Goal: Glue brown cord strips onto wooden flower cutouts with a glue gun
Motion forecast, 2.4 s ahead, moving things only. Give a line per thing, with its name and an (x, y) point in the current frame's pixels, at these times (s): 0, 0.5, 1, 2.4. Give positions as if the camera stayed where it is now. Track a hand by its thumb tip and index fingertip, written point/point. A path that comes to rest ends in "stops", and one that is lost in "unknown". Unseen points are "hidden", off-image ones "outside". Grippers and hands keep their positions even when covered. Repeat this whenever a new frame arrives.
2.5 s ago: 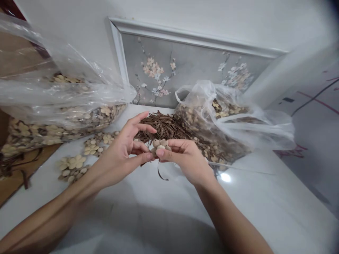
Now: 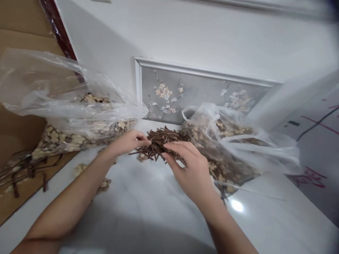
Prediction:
wooden flower cutout: hidden hidden (159, 155) (169, 157)
brown cord strip: (144, 150) (154, 161) (155, 163) (167, 171)
left hand: (155, 146)/(150, 150) (157, 152)/(158, 159) (161, 154)/(157, 158) (169, 161)/(169, 163)
right hand: (166, 154)/(162, 148) (160, 157)/(153, 150) (163, 153)/(161, 147) (171, 150)/(174, 138)

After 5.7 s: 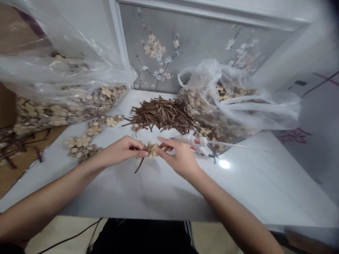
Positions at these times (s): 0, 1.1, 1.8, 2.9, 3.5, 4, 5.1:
white hot glue gun: (195, 145) (193, 155) stops
right hand: (158, 152)/(156, 146) (187, 161)/(194, 167) (186, 162)/(197, 172) (186, 162)/(194, 167) (189, 162)/(195, 168) (187, 162)/(194, 167) (187, 162)/(196, 169)

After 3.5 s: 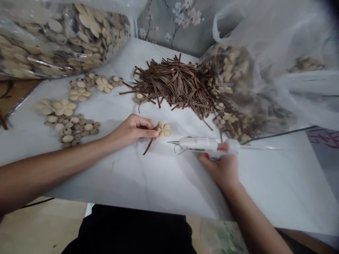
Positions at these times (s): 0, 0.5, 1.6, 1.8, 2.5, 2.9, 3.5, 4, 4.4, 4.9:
wooden flower cutout: (163, 130) (165, 137) (164, 137) (164, 137) (162, 137) (161, 133) (163, 144) (165, 154) (165, 147) (168, 143)
brown cord strip: (149, 145) (149, 150) (149, 151) (149, 151) (148, 151) (144, 147) (145, 154) (144, 161) (144, 156) (151, 161)
white hot glue gun: (211, 145) (209, 146) (209, 145) (208, 145) (208, 146) (215, 141) (219, 127) (221, 130) stops
left hand: (159, 134)/(153, 139) (161, 142)/(156, 146) (161, 142)/(155, 146) (161, 141)/(154, 146) (160, 140)/(152, 145) (155, 136)/(150, 138) (157, 147)/(152, 150) (160, 157)/(154, 159) (158, 151)/(155, 154) (163, 151)/(160, 160)
right hand: (202, 153)/(209, 160) (199, 152)/(207, 159) (199, 152)/(209, 162) (199, 152)/(210, 162) (198, 153)/(208, 162) (202, 146)/(209, 153) (207, 136)/(221, 133) (171, 149)/(169, 139) (169, 141)/(167, 141) (171, 137)/(173, 127)

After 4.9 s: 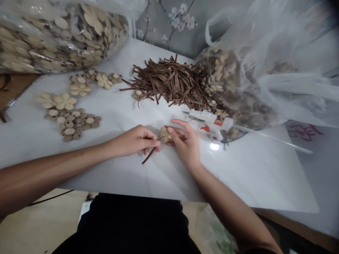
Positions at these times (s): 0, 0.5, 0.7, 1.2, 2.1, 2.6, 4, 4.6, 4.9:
brown cord strip: (151, 152) (154, 144) (155, 143) (156, 140) (158, 136) (153, 146) (161, 139) (161, 145) (162, 145)
left hand: (161, 143)/(159, 151) (162, 136)/(155, 148) (160, 135)/(154, 146) (159, 136)/(153, 144) (158, 136)/(152, 145) (160, 136)/(149, 148) (159, 141)/(156, 145) (162, 135)/(157, 135) (161, 134)/(158, 136)
right hand: (169, 129)/(171, 121) (167, 129)/(171, 117) (168, 129)/(170, 117) (167, 129)/(171, 117) (164, 132)/(171, 118) (164, 132)/(173, 117) (169, 128)/(178, 116) stops

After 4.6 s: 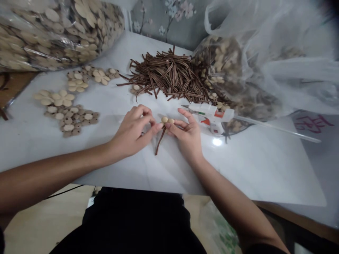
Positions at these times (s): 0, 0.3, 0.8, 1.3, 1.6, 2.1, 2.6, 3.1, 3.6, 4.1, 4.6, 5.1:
wooden flower cutout: (167, 123) (167, 124) (166, 125) (165, 125) (166, 125) (169, 124) (167, 123) (169, 122) (171, 121) (168, 122) (166, 124) (164, 132)
brown cord strip: (160, 140) (161, 140) (161, 141) (159, 142) (159, 142) (158, 142) (156, 137) (155, 134) (154, 137) (157, 127) (154, 138) (154, 142)
left hand: (161, 129)/(156, 129) (160, 129)/(157, 130) (162, 128)/(158, 128) (162, 126)/(160, 131) (161, 127)/(159, 131) (165, 128)/(161, 135) (166, 132)/(161, 139) (166, 130)/(166, 134) (165, 131)/(164, 138) (167, 129)/(161, 135) (164, 125)/(162, 130) (156, 138)/(158, 136)
right hand: (168, 122)/(178, 110) (168, 122)/(178, 110) (167, 124)/(176, 110) (166, 125)/(175, 108) (165, 126)/(175, 107) (169, 125)/(182, 105) (169, 124)/(183, 105) (171, 122)/(185, 106) (172, 121)/(185, 107) (170, 123)/(188, 107) (167, 125)/(185, 108) (172, 128)/(173, 120)

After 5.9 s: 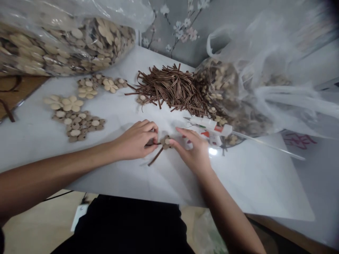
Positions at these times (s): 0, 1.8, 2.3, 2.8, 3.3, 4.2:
wooden flower cutout: (166, 143) (277, 103) hidden hidden hidden hidden
brown cord strip: (156, 156) (244, 126) hidden hidden hidden hidden
wooden flower cutout: hidden hidden hidden (113, 123) (129, 117) (233, 82)
brown cord strip: hidden hidden hidden hidden (149, 99) (193, 105)
left hand: (157, 145)/(155, 144) (161, 131)/(155, 124) (105, 61)/(105, 69) (121, 123)/(124, 117) (154, 95)/(152, 98) (231, 81)/(219, 87)
right hand: (171, 143)/(173, 131) (281, 113)/(300, 100) (234, 164)/(236, 170) (210, 135)/(216, 140) (214, 138)/(215, 139) (268, 75)/(242, 58)

